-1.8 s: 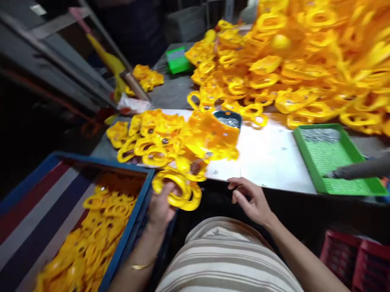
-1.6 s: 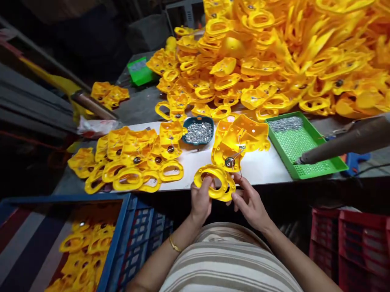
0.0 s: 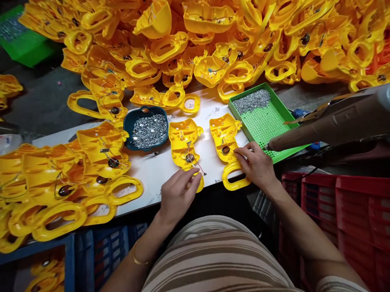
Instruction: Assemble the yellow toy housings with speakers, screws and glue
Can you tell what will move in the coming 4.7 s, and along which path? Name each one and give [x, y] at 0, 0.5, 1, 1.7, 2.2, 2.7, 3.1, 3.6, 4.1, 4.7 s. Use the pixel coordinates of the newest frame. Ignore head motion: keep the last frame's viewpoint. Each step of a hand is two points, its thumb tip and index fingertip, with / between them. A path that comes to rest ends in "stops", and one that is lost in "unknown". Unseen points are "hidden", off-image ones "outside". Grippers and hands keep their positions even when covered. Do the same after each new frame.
small round speaker with wires: [225, 150] [226, 150] [228, 149] [234, 149] [228, 149] [223, 156] stops
left hand: [199, 177]/[199, 171] [227, 158]/[226, 149] [230, 143]/[226, 150] [230, 154]/[225, 148] [224, 155]/[225, 140] [218, 162]/[223, 143] [220, 160]/[222, 144] [219, 158]/[222, 143] [225, 156]/[223, 151] [221, 153]/[222, 151]
right hand: [237, 154]/[235, 152] [238, 151]/[235, 150] [240, 154]/[239, 149] [235, 152]/[233, 149] [228, 151]/[229, 146] [226, 160]/[224, 155] [225, 160]/[226, 156] [226, 159]/[226, 156] [234, 157]/[229, 151] [230, 147]/[227, 150]

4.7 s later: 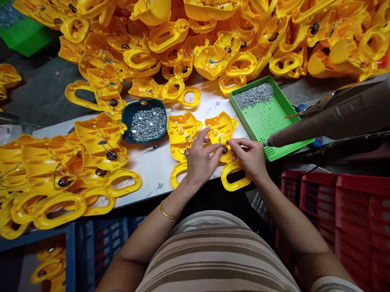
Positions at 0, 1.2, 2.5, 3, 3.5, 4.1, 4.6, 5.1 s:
yellow toy housing with loop handle: [184, 148] [184, 148] [184, 148] [184, 148] [186, 150] [192, 158] [188, 159] [188, 159]
small round speaker with wires: [188, 152] [188, 152] [188, 152] [188, 152] [188, 153] [195, 161] [190, 162] [187, 166]
left hand: [220, 148]/[222, 146] [223, 155]/[226, 150] [221, 188]/[226, 184] [224, 189]/[225, 184] [187, 174]/[181, 163] [192, 169]/[191, 163] [182, 160]/[184, 163] [176, 164]/[179, 164]
right hand: [229, 142]/[226, 145] [225, 155]/[225, 154] [225, 164]/[223, 162] [234, 175]/[223, 166] [231, 167]/[224, 155] [201, 165]/[200, 160] [191, 170]/[192, 166] [186, 174]/[186, 168]

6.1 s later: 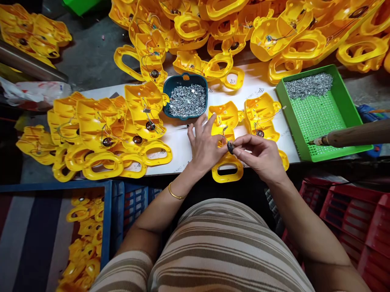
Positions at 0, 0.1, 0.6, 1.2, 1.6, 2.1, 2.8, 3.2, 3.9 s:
yellow toy housing with loop handle: [226, 141] [226, 141] [219, 145] [223, 148] [224, 149] [223, 149] [225, 148] [222, 148] [221, 149]
small round speaker with wires: [231, 147] [234, 141] [222, 142] [219, 148] [221, 148] [220, 148] [222, 148] [221, 148] [219, 149]
left hand: [226, 140]/[222, 143] [222, 139]/[220, 142] [206, 139]/[210, 138] [214, 152]/[211, 148] [215, 152]/[211, 147] [216, 150]/[210, 147] [218, 150]/[212, 147] [217, 146]/[215, 147] [225, 166]/[222, 165]
right hand: [232, 149]/[233, 144] [233, 145]/[235, 140] [222, 146]/[225, 143] [220, 150]/[223, 148] [222, 150]/[224, 149] [223, 150]/[223, 147] [226, 163]/[225, 157] [223, 160]/[221, 153] [219, 156]/[222, 160]

